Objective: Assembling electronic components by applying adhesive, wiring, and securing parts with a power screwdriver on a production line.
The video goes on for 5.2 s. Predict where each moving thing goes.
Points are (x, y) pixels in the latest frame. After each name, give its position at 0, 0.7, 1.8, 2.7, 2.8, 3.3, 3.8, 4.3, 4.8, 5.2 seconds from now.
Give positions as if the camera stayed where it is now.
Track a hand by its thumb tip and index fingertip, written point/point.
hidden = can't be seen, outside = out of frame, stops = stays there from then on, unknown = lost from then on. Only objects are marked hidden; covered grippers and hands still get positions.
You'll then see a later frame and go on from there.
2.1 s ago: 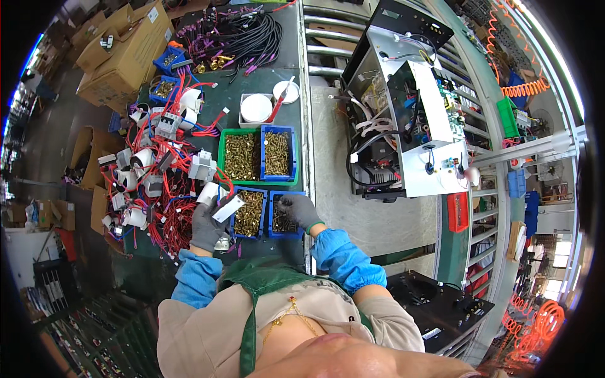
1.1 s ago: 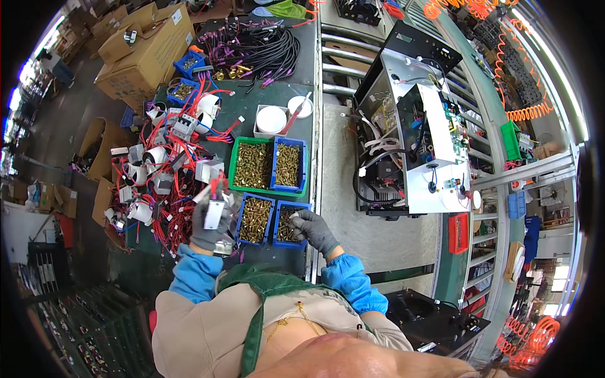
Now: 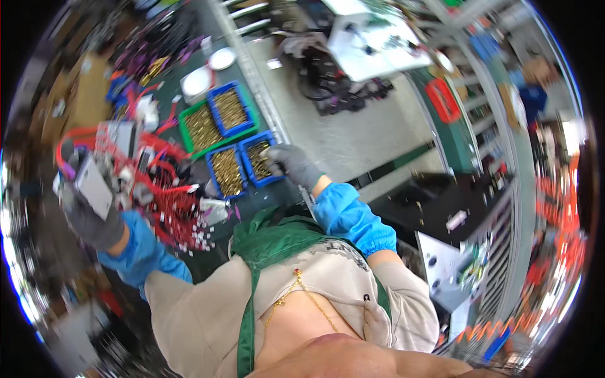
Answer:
wiring harness with terminal block, white capacitor and breaker: (95, 170) (555, 233) (514, 209) (536, 236) (530, 237) (527, 237) (525, 233) (540, 204) (512, 226) (507, 221)
right hand: (271, 154)/(265, 158) (471, 310)/(473, 303) (522, 261)/(523, 251) (521, 266)/(531, 250) (519, 252)/(526, 239) (544, 254)/(543, 247) (557, 232)/(558, 230) (547, 264)/(548, 257) (518, 252)/(519, 245) (513, 245)/(512, 239)

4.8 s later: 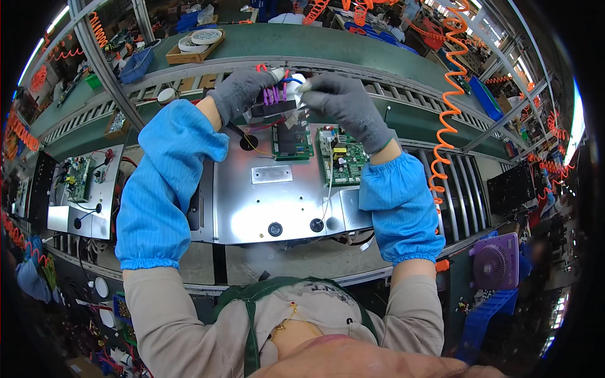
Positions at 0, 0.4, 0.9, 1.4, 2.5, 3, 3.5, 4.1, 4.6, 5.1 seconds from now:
wiring harness with terminal block, white capacitor and breaker: (279, 97) (279, 100) (280, 102) (283, 110) (280, 115) (284, 112) (287, 111) (285, 116) (287, 111) (294, 108)
left hand: (281, 68)/(282, 80) (278, 69)/(279, 82) (284, 96)/(281, 99) (285, 98)/(278, 104) (290, 105)/(278, 109) (291, 102)/(283, 103) (296, 99)/(285, 108) (293, 101)/(286, 104) (292, 113)/(295, 104) (301, 105)/(290, 112)
right hand: (307, 95)/(305, 90) (314, 94)/(311, 93) (311, 84)/(312, 76) (324, 117)/(323, 112) (296, 130)/(290, 120) (306, 200)/(306, 192) (287, 218)/(281, 216) (281, 119)/(275, 109) (285, 120)/(286, 114) (281, 150)/(281, 134)

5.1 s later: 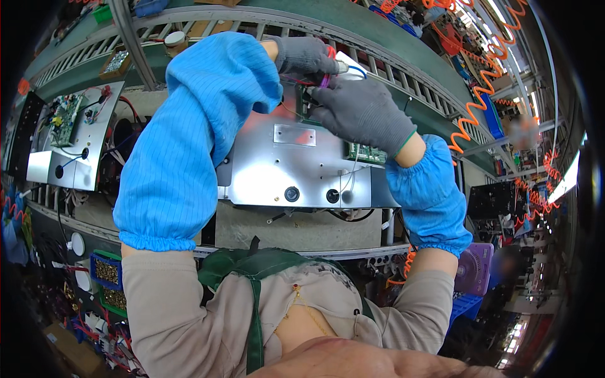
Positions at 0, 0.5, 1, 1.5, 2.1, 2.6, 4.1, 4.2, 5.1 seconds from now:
wiring harness with terminal block, white capacitor and breaker: (333, 74) (329, 75) (335, 78) (333, 78) (333, 76) (325, 75) (322, 91) (324, 93) (311, 106)
black pneumatic screwdriver with orange coiled hose: hidden hidden hidden (431, 290) (401, 122) (393, 109) (426, 75) (422, 75) (370, 73)
left hand: (344, 74)/(326, 77) (321, 61)/(306, 63) (314, 60)/(307, 62) (331, 67)/(315, 68) (335, 76)/(326, 74) (317, 81)/(314, 66) (308, 106)/(313, 85) (308, 106)/(314, 86) (309, 120)/(317, 99)
right hand: (319, 113)/(320, 96) (338, 253)/(342, 244) (371, 268)/(374, 267) (450, 289)/(455, 289) (417, 82)/(424, 73) (413, 86)/(412, 49) (408, 71)/(381, 63) (401, 71)/(379, 62) (342, 90)/(340, 71)

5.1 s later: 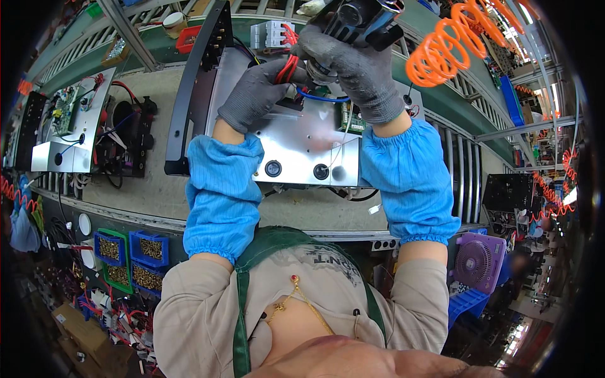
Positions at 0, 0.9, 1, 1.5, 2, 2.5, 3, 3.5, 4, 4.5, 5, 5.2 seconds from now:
wiring harness with terminal block, white capacitor and breaker: (291, 72) (290, 77) (286, 78) (272, 90) stops
black pneumatic screwdriver with orange coiled hose: (350, 26) (321, 23) (322, 23) (337, 23) outside (295, 10) (276, 13) (276, 22) (274, 13) (282, 16) (294, 13) (278, 19)
left hand: (293, 88)/(303, 65) (290, 86)/(299, 71) (291, 87)/(298, 74) (257, 95)/(262, 63) (264, 112)/(256, 79) (264, 111)/(260, 82) stops
right hand: (313, 48)/(314, 28) (289, 28)/(295, 11) (292, 28)/(298, 13) (309, 30)/(304, 29) (291, 13)/(276, 19) (256, 37)/(257, 37) (240, 51)/(241, 47) (233, 70)/(230, 57) (234, 51)/(236, 45) (240, 50)/(243, 48) (249, 37)/(250, 35) (241, 39)/(245, 37)

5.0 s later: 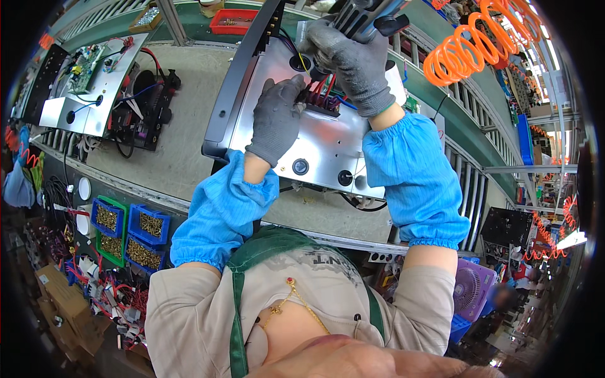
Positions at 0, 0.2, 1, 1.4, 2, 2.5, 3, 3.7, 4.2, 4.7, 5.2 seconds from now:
wiring harness with terminal block, white capacitor and breaker: (322, 94) (322, 94) (322, 94) (322, 94) (322, 94) (322, 94) (322, 94) (322, 94) (322, 94) (322, 94) (354, 62)
black pneumatic screwdriver with orange coiled hose: (357, 21) (341, 23) (343, 17) (365, 17) (428, 53) (416, 47) (416, 47) (420, 47) (480, 105) (463, 123) (451, 123)
left hand: (296, 105)/(302, 79) (298, 106)/(302, 80) (286, 127)/(270, 95) (290, 125)/(277, 96) (293, 129)/(282, 100) (292, 130)/(284, 103) unknown
right hand: (309, 32)/(308, 31) (300, 33)/(304, 31) (305, 27)/(307, 27) (334, 15)/(329, 20) (383, 52)/(377, 55) (375, 56)/(375, 40) (373, 56)/(374, 38) (376, 53)/(369, 52) (440, 94)/(428, 85) (410, 123)/(416, 102) (400, 130)/(410, 113)

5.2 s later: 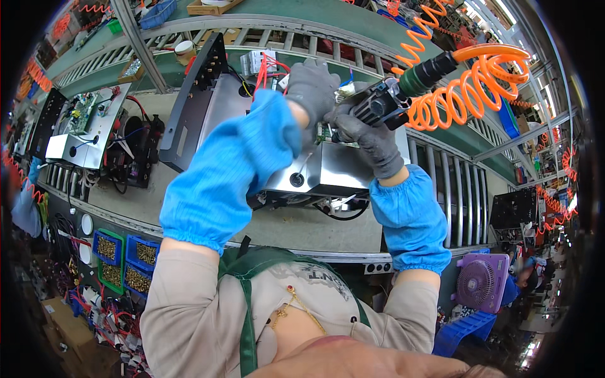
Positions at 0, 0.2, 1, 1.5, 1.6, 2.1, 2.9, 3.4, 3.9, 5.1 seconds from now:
wiring harness with terminal block, white capacitor and breaker: (282, 76) (280, 69) (263, 127) (262, 134) (266, 136) (265, 147) stops
black pneumatic screwdriver with orange coiled hose: (383, 100) (380, 101) (392, 91) (388, 92) (392, 92) (390, 97) (408, 101) (401, 92) (419, 93) (419, 99)
left hand: (328, 94)/(334, 78) (322, 92)/(316, 80) (240, 180)/(268, 176) (257, 173)/(283, 136) (264, 174)/(288, 139) (275, 235)/(292, 226) (180, 242)/(179, 237) (146, 280)/(137, 277) (140, 273)/(135, 269) (133, 288)/(132, 283)
right hand: (333, 122)/(341, 104) (333, 119)/(341, 102) (353, 106)/(348, 106) (353, 106)/(349, 105) (354, 108)/(349, 102) (354, 111)/(356, 92) (390, 101)/(375, 91) (384, 84)/(374, 85) (406, 91)/(397, 93) (408, 99)/(393, 90)

